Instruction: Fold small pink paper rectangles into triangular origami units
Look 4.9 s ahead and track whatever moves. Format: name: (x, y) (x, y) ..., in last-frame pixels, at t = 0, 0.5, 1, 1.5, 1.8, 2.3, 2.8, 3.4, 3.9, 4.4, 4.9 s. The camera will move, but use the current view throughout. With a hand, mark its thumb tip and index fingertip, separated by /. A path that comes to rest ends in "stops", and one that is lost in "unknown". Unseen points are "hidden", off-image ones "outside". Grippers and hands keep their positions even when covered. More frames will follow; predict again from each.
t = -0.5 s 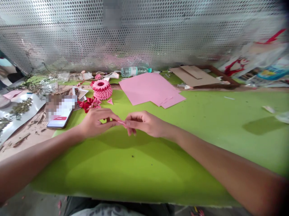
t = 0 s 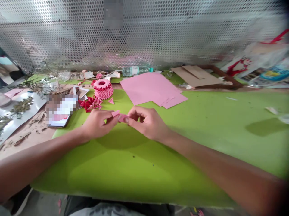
small pink paper piece: (119, 116) (119, 116) (119, 116) (119, 116) (119, 118) (120, 122) (122, 123) (124, 122) (121, 124) (121, 118) (122, 118)
left hand: (119, 116)/(111, 126) (119, 116)/(111, 126) (120, 115)/(107, 127) (118, 114)/(110, 126) (118, 116)/(110, 126) (121, 122)/(118, 127) (122, 124)/(126, 123) (120, 123)/(128, 123) (117, 123)/(123, 128) (121, 120)/(122, 113) (120, 120)/(123, 113)
right hand: (122, 120)/(128, 123) (123, 116)/(129, 119) (123, 118)/(127, 121) (124, 116)/(123, 121) (123, 119)/(121, 122) (123, 122)/(127, 127) (124, 118)/(126, 122) (124, 118)/(124, 122) (123, 124)/(124, 128) (121, 119)/(123, 123) (120, 122)/(123, 129)

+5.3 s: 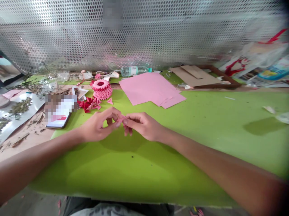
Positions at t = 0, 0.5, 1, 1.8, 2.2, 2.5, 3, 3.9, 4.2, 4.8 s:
small pink paper piece: (121, 120) (123, 120) (123, 117) (122, 118) (122, 118) (121, 118) (120, 117) stops
left hand: (119, 124)/(122, 120) (119, 124)/(120, 123) (119, 119)/(119, 119) (119, 117)/(120, 113) (121, 119)/(118, 128) (122, 118)/(118, 127) (123, 116)/(118, 125) (122, 114)/(121, 122) (119, 115)/(117, 122) (120, 116)/(116, 126)
right hand: (120, 122)/(123, 130) (121, 120)/(125, 129) (122, 118)/(122, 124) (121, 119)/(122, 123) (122, 120)/(123, 128) (121, 120)/(123, 121) (124, 123)/(121, 123) (123, 119)/(122, 119) (122, 117)/(122, 108) (124, 115)/(122, 120)

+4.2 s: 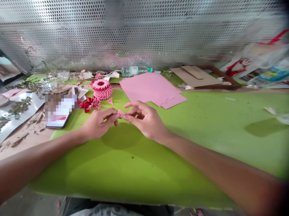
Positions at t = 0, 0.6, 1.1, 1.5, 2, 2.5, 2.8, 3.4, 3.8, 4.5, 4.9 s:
small pink paper piece: (121, 114) (120, 116) (121, 117) (120, 121) (122, 122) (124, 125) (122, 122) (124, 122) (123, 120) (123, 122) (124, 124)
left hand: (119, 115)/(117, 122) (120, 116)/(116, 126) (120, 119)/(116, 127) (122, 122)/(115, 130) (122, 123)/(118, 131) (124, 127)/(118, 134) (123, 123)/(117, 131) (122, 123)/(118, 130) (121, 121)/(118, 127) (120, 122)/(115, 129) (119, 123)/(116, 129)
right hand: (122, 117)/(122, 108) (124, 116)/(123, 120) (123, 120)/(126, 126) (121, 121)/(123, 124) (122, 121)/(125, 126) (123, 121)/(130, 129) (122, 123)/(124, 127) (125, 120)/(127, 125) (123, 120)/(125, 125) (122, 122)/(125, 127) (124, 120)/(125, 125)

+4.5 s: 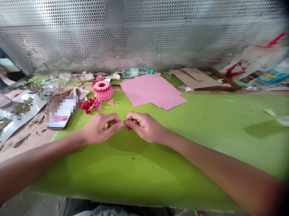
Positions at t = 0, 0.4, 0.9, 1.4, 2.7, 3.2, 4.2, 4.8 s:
small pink paper piece: (124, 123) (124, 125) (99, 107) (108, 107) stops
small pink paper piece: (168, 104) (168, 104) (162, 100) (157, 98) (125, 115) (131, 120) (122, 115) (122, 114)
left hand: (121, 124)/(116, 130) (120, 124)/(117, 130) (99, 99)/(95, 98) (117, 123)/(116, 122) (120, 121)/(122, 116) (122, 130)/(126, 128) (120, 117)/(121, 110) (122, 115)/(122, 113)
right hand: (123, 123)/(126, 129) (125, 121)/(126, 126) (154, 100)/(158, 95) (156, 97)/(159, 102) (129, 115)/(131, 107) (131, 114)/(130, 107) (128, 119)/(123, 116) (126, 118)/(126, 114)

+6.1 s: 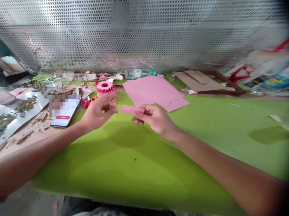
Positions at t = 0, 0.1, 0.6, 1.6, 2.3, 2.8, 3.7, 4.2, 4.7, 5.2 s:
small pink paper piece: (132, 110) (135, 108) (121, 108) (129, 126) (126, 124) (127, 123) (123, 144) (126, 141) (123, 142) (126, 129)
left hand: (118, 109)/(118, 99) (117, 108)/(116, 97) (119, 112)/(119, 98) (124, 121)/(123, 123) (121, 119)/(118, 123) (124, 120)/(121, 123) (120, 139)/(123, 133) (121, 140)/(122, 139) (123, 135)/(123, 134) (126, 125)/(126, 128)
right hand: (132, 114)/(132, 116) (133, 113)/(133, 116) (138, 110)/(138, 104) (126, 124)/(127, 126) (127, 124)/(130, 126) (128, 123)/(127, 122) (128, 138)/(127, 138) (129, 138)/(120, 140) (128, 148)/(123, 148) (126, 134)/(129, 135)

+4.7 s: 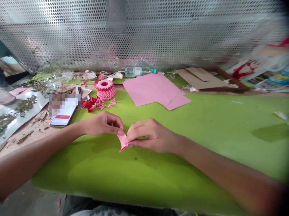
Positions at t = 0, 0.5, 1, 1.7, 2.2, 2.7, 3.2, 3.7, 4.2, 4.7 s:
small pink paper piece: (123, 142) (126, 128) (129, 124) (127, 116) (127, 119) (127, 117) (125, 118) (127, 118) (127, 124) (129, 123)
left hand: (123, 134)/(123, 134) (125, 125)/(126, 127) (125, 124)/(128, 125) (124, 116)/(126, 117) (125, 118)/(126, 119) (124, 115)/(124, 117) (125, 118)/(120, 120) (123, 122)/(121, 123) (121, 131)/(127, 128) (124, 125)/(128, 125)
right hand: (128, 148)/(123, 147) (125, 133)/(128, 134) (130, 127)/(132, 130) (128, 124)/(128, 111) (127, 122)/(128, 124) (128, 119)/(128, 118) (128, 118)/(129, 119) (133, 118)/(127, 117) (133, 128)/(130, 128) (131, 129)/(129, 122)

